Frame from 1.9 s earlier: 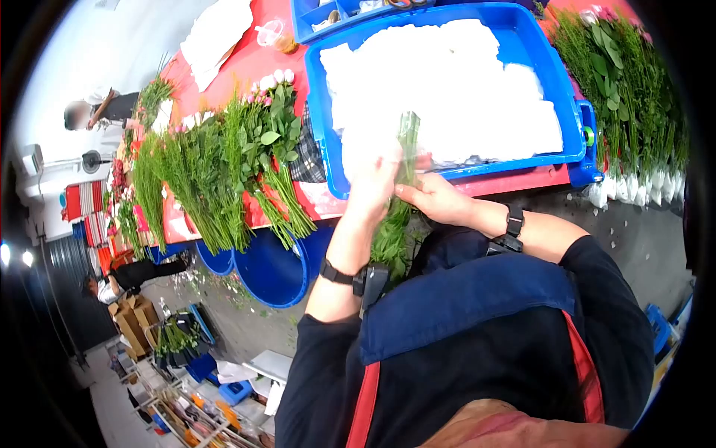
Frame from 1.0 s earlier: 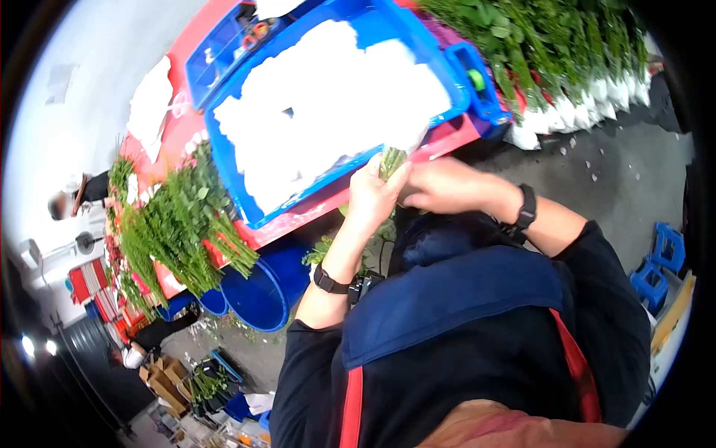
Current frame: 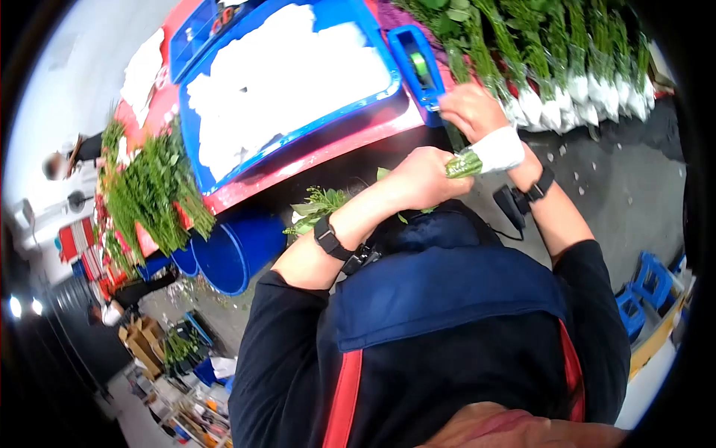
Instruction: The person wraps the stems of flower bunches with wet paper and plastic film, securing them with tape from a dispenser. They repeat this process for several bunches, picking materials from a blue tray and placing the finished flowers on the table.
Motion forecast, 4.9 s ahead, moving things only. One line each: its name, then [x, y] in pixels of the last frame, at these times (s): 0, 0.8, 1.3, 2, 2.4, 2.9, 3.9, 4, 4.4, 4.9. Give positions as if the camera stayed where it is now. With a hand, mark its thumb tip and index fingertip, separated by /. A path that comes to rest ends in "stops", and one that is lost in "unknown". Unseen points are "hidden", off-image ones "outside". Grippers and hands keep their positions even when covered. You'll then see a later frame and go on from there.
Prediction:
bunch of roses with greenery: [383, 190] [306, 217] [298, 219] hidden hidden hidden hidden hidden hidden hidden
bunch of roses with greenery: hidden hidden hidden hidden hidden hidden [131, 224] [127, 234] [134, 263] [151, 273]
left hand: [467, 185]/[450, 186] [392, 187]/[379, 182] [366, 170]/[351, 170] [599, 141]/[628, 121] [335, 140]/[328, 113] [196, 216]/[196, 215] [137, 220]/[143, 222] [128, 223]/[136, 226] [132, 252]/[139, 251] [155, 256]/[163, 251]
right hand: [450, 118]/[446, 104] [366, 135]/[355, 128] [398, 185]/[399, 189] [583, 97]/[588, 95] [633, 80]/[644, 71] [634, 79]/[644, 71] [178, 221]/[174, 204] [172, 238]/[171, 217] [200, 235]/[208, 233] [204, 246]/[205, 229]

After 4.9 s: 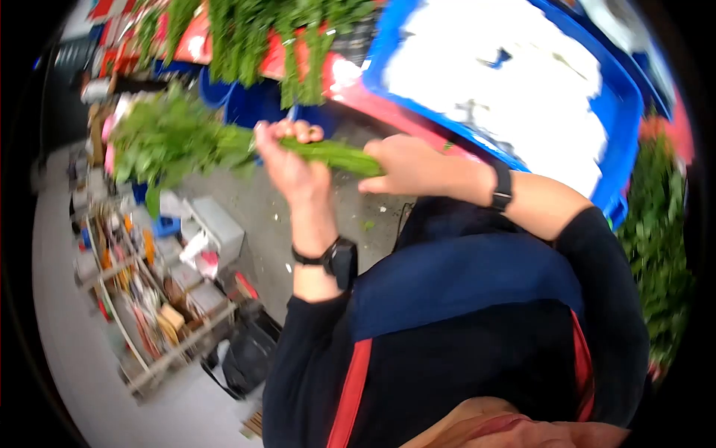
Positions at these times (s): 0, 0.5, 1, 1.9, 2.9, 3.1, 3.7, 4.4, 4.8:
bunch of roses with greenery: [233, 146] [371, 172] [460, 198] [479, 187] [503, 174] [502, 169] [466, 145] [436, 161] [389, 154]
white wet paper piece: hidden hidden [571, 183] [557, 135] [547, 113] [543, 103] [496, 66] [492, 86] [463, 79]
clear plastic film bag: hidden hidden hidden hidden hidden hidden [613, 15] [507, 105] [484, 86]
left hand: [261, 124]/[281, 128] [440, 188]/[445, 160] [518, 170]/[506, 170] [550, 157]/[542, 157] [541, 125]/[546, 127] [543, 123]/[544, 128] [502, 82]/[503, 92] [493, 104]/[493, 110] [463, 99]/[456, 103]
right hand: [365, 185]/[374, 157] [464, 207]/[464, 182] [577, 196]/[578, 195] [555, 142]/[563, 114] [548, 115]/[535, 109] [548, 101]/[525, 98] [604, 33]/[609, 35] [519, 104]/[519, 98] [505, 83]/[503, 83]

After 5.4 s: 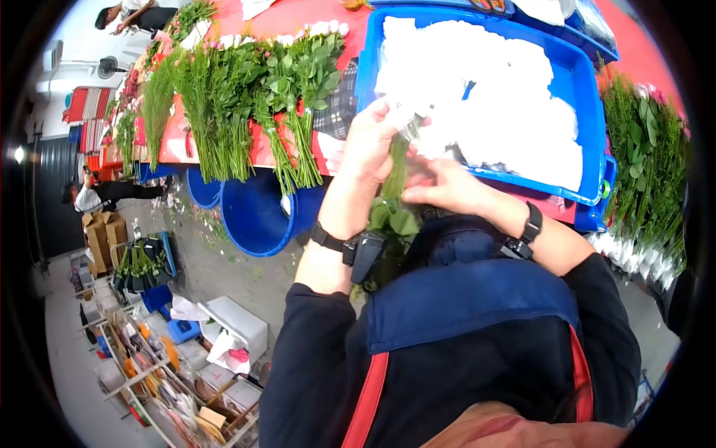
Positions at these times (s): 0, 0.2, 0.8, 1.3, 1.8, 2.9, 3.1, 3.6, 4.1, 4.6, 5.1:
bunch of roses with greenery: [392, 207] [393, 200] [423, 226] [511, 265] [566, 279] [534, 287] [531, 285] [564, 314] [530, 283] [566, 243] hidden
white wet paper piece: [416, 101] [417, 86] [468, 122] [575, 216] [620, 263] hidden hidden [601, 278] [596, 258] [601, 269] [673, 303]
clear plastic film bag: [414, 112] [413, 108] [458, 140] [570, 220] [615, 264] hidden hidden [597, 282] [593, 259] [591, 270] [677, 301]
left hand: [409, 107]/[414, 101] [405, 122]/[413, 123] [462, 173]/[461, 151] [558, 239]/[549, 231] [599, 279]/[590, 275] [575, 270]/[578, 254] [569, 275]/[570, 254] [586, 302]/[577, 305] [571, 270]/[564, 264] [597, 275]/[605, 262] [650, 300]/[663, 298]
right hand: [406, 191]/[403, 171] [383, 183]/[383, 185] [469, 166]/[469, 166] [594, 231]/[593, 228] [599, 281]/[598, 275] [606, 269]/[600, 277] [609, 272]/[601, 279] [583, 270]/[580, 264] [591, 281]/[584, 288] [591, 291]/[594, 282] [679, 288]/[676, 289]

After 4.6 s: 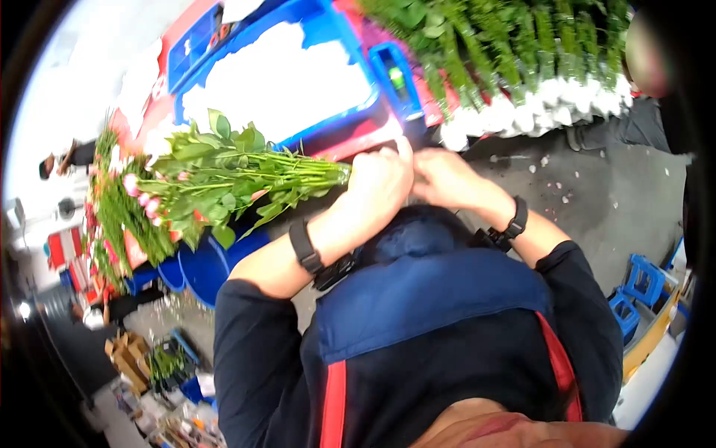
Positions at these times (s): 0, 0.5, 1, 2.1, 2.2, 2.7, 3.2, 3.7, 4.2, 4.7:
bunch of roses with greenery: [268, 174] hidden [555, 5] hidden hidden hidden hidden hidden hidden hidden
bunch of roses with greenery: hidden hidden hidden [126, 221] [123, 222] [112, 231] [148, 230] [199, 242] [207, 249] [220, 258]
white wet paper piece: [397, 157] [613, 109] hidden hidden hidden hidden hidden hidden hidden hidden
clear plastic film bag: [375, 168] [616, 100] hidden hidden hidden hidden hidden hidden hidden hidden
left hand: [395, 166]/[397, 146] [461, 128]/[496, 98] [241, 192]/[232, 182] [136, 229]/[132, 234] [133, 229]/[129, 233] [114, 228]/[116, 227] [169, 237]/[158, 224] [235, 202]/[238, 205] [248, 197]/[250, 196] [241, 193]/[234, 204]
right hand: [412, 188]/[411, 176] [601, 80]/[601, 88] [581, 56]/[594, 68] [264, 102]/[254, 93] [248, 110]/[238, 102] [161, 228]/[158, 213] [189, 219]/[199, 214] [221, 189]/[217, 186] [220, 179]/[220, 179] [223, 163]/[227, 161]

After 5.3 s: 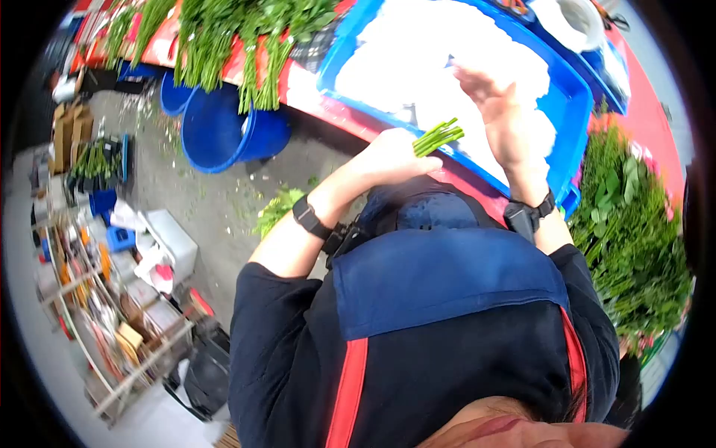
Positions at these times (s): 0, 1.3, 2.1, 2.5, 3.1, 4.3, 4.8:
bunch of roses with greenery: [347, 190] [407, 182] [429, 187] [432, 185] [417, 189] [459, 182] [440, 165]
white wet paper piece: hidden [531, 153] [486, 130] [483, 128] [478, 127] [518, 137] [501, 109]
white wet paper piece: hidden hidden hidden [547, 134] [556, 124] [522, 136] [504, 109]
left hand: [436, 166]/[423, 158] [484, 159]/[469, 158] [480, 134]/[476, 156] [481, 129]/[471, 155] [481, 136]/[472, 157] [501, 130]/[499, 149] [493, 118]/[486, 128]
right hand: [483, 90]/[450, 84] [556, 144]/[548, 130] [494, 130]/[485, 117] [552, 145]/[552, 141] [566, 124]/[562, 123] [518, 138]/[512, 125] [507, 158]/[503, 158]

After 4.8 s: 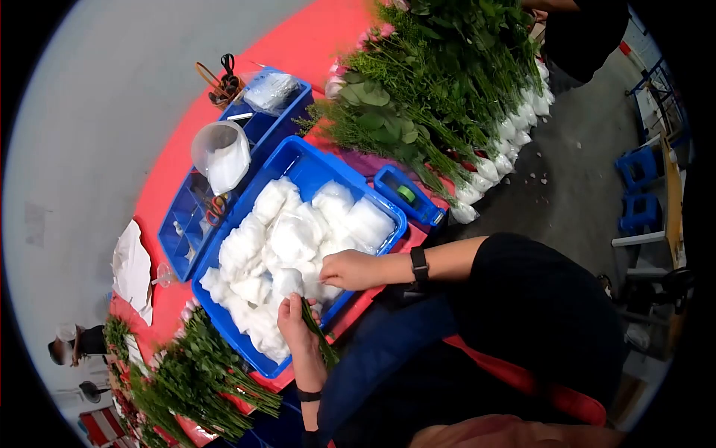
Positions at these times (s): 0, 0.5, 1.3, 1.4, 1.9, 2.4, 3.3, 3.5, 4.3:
bunch of roses with greenery: [322, 345] [324, 340] [295, 380] [291, 387] [290, 404] [282, 407] [306, 386] [329, 379] [406, 338]
white wet paper piece: [288, 283] [301, 280] [245, 325] [238, 332] [249, 359] [270, 343] [258, 323] [278, 311] [410, 253]
white wet paper piece: [288, 280] [302, 276] [244, 322] [238, 329] [248, 357] [269, 341] [256, 322] [278, 309] [411, 251]
clear plastic film bag: hidden hidden hidden hidden [282, 326] [270, 342] [266, 333] [287, 322] [410, 260]
left hand: [293, 294]/[303, 297] [310, 295]/[314, 294] [253, 334]/[259, 332] [247, 343]/[252, 339] [257, 362]/[263, 359] [281, 354]/[279, 350] [285, 355]/[281, 343] [313, 344]/[303, 332] [423, 276]/[416, 281]
right hand: [325, 288]/[327, 286] [296, 290]/[290, 282] [288, 320]/[275, 300] [297, 321]/[290, 310] [279, 317]/[280, 313] [263, 333]/[265, 333] [300, 385]/[315, 379] [322, 354]/[335, 348] [442, 244]/[445, 243]

